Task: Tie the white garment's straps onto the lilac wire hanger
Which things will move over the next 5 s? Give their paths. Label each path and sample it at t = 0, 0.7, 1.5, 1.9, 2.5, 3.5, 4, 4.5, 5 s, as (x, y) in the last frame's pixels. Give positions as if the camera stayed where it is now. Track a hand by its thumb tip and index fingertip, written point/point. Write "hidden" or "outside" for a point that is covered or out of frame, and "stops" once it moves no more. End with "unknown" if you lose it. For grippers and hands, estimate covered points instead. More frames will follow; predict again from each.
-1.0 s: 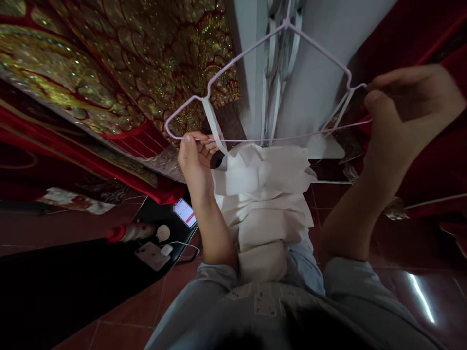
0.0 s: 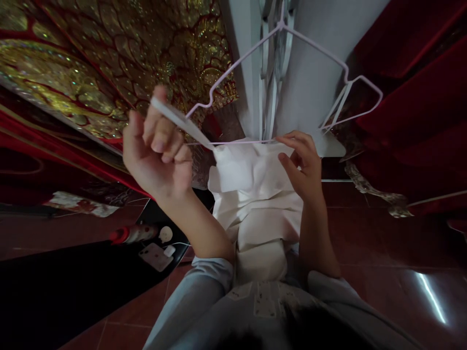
lilac wire hanger: (279, 89) (267, 88) (276, 89) (285, 87) (285, 88) (274, 90) (274, 91) (276, 91) (278, 89)
left hand: (126, 100)/(158, 96) (190, 128)/(210, 142) (200, 139)/(208, 142) (180, 127)/(166, 124) (184, 106)/(184, 108) (175, 126)/(192, 143) (187, 134)/(204, 144) (217, 128)/(227, 133) (133, 126)/(155, 111)
right hand: (278, 154)/(273, 141) (319, 129)/(321, 123) (294, 140)/(290, 134) (300, 140)/(297, 138) (290, 148)/(293, 139) (336, 113)/(346, 89) (272, 161)/(272, 141) stops

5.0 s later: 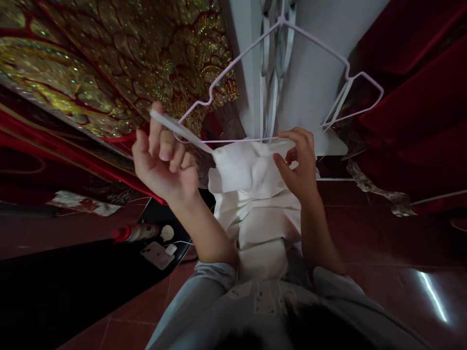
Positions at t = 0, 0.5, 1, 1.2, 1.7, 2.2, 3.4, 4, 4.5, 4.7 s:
lilac wire hanger: (279, 87) (268, 86) (271, 87) (274, 86) (287, 86) (290, 85) (294, 85) stops
left hand: (135, 124)/(156, 109) (197, 130)/(215, 139) (201, 132)/(216, 143) (203, 135)/(219, 144) (178, 145)/(183, 146) (208, 115)/(197, 109) (238, 141)/(236, 145) (214, 137)/(216, 135) (231, 138)/(228, 135) (222, 137)/(224, 139)
right hand: (275, 157)/(276, 139) (313, 138)/(323, 122) (405, 84)/(387, 71) (383, 119)/(374, 113) (303, 136)/(291, 141) (295, 140)/(289, 142) (286, 146)/(289, 139) stops

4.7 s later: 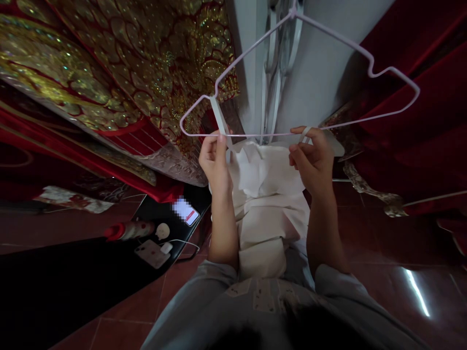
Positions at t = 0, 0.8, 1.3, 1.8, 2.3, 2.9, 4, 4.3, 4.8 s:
lilac wire hanger: (297, 82) (276, 85) (278, 84) (281, 86) (281, 88) (281, 86) (282, 84) (286, 83) (301, 82)
left hand: (222, 134)/(224, 136) (187, 124)/(210, 140) (191, 125)/(212, 142) (194, 130)/(214, 141) (203, 111)/(215, 123) (156, 132)/(174, 132) (201, 119)/(220, 142) (203, 133)/(208, 134) (195, 128)/(182, 120)
right hand: (288, 146)/(289, 136) (356, 97)/(364, 80) (338, 98)/(350, 85) (266, 161)/(269, 138) (258, 155)/(270, 138) (258, 154)/(270, 138) (366, 127)/(369, 119) (280, 144)/(282, 134) (294, 138)/(289, 134)

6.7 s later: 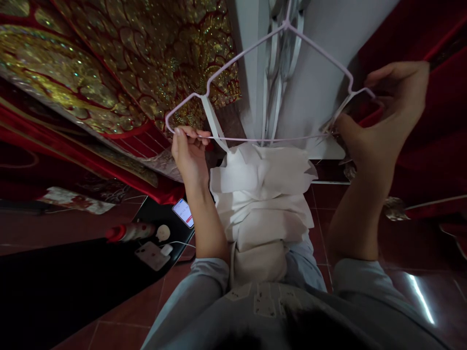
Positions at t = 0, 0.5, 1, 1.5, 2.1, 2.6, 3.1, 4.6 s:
lilac wire hanger: (278, 89) (281, 90) (280, 90) (277, 90) (274, 89) (281, 87) (297, 88) (294, 88)
left hand: (172, 121)/(192, 140) (180, 129)/(203, 138) (201, 121)/(222, 121) (199, 132)/(214, 142) (190, 124)/(214, 144) (200, 127)/(222, 143) (173, 136)/(180, 144) (187, 128)/(200, 145)
right hand: (332, 116)/(356, 90) (270, 162)/(270, 140) (271, 159)/(272, 140) (270, 162)/(269, 140) (337, 113)/(331, 107) (367, 130)/(364, 124) (315, 131)/(305, 143) (336, 134)/(329, 125)

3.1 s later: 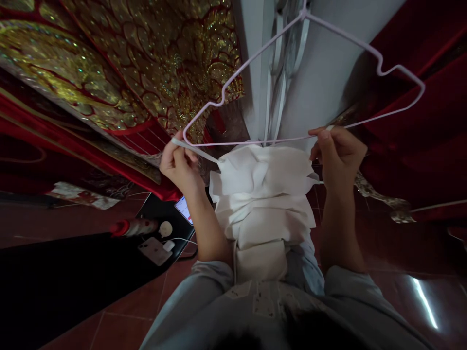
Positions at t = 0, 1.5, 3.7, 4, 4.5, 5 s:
left hand: (176, 133)/(183, 141) (189, 125)/(202, 142) (176, 118)/(192, 138) (180, 120)/(195, 140) (185, 120)/(196, 142) (183, 120)/(199, 141)
right hand: (320, 129)/(309, 142) (342, 132)/(335, 123) (431, 101)/(443, 95) (388, 110)/(402, 92) (351, 106)/(380, 92) (388, 120)/(390, 100)

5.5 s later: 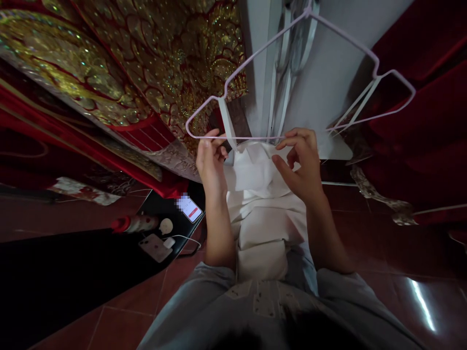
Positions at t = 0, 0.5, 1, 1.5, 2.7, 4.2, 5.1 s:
lilac wire hanger: (303, 83) (299, 86) (295, 85) (287, 84) (307, 84) (296, 84) (294, 85)
left hand: (207, 130)/(218, 140) (218, 116)/(234, 124) (200, 128)/(214, 136) (205, 118)/(219, 139) (190, 124)/(186, 123) (178, 108)/(199, 134) (179, 113)/(198, 133)
right hand: (271, 158)/(275, 152) (269, 154)/(272, 154) (269, 156)/(269, 154) (338, 119)/(338, 120) (316, 128)/(312, 135) (382, 127)/(418, 95) (408, 108)/(412, 92)

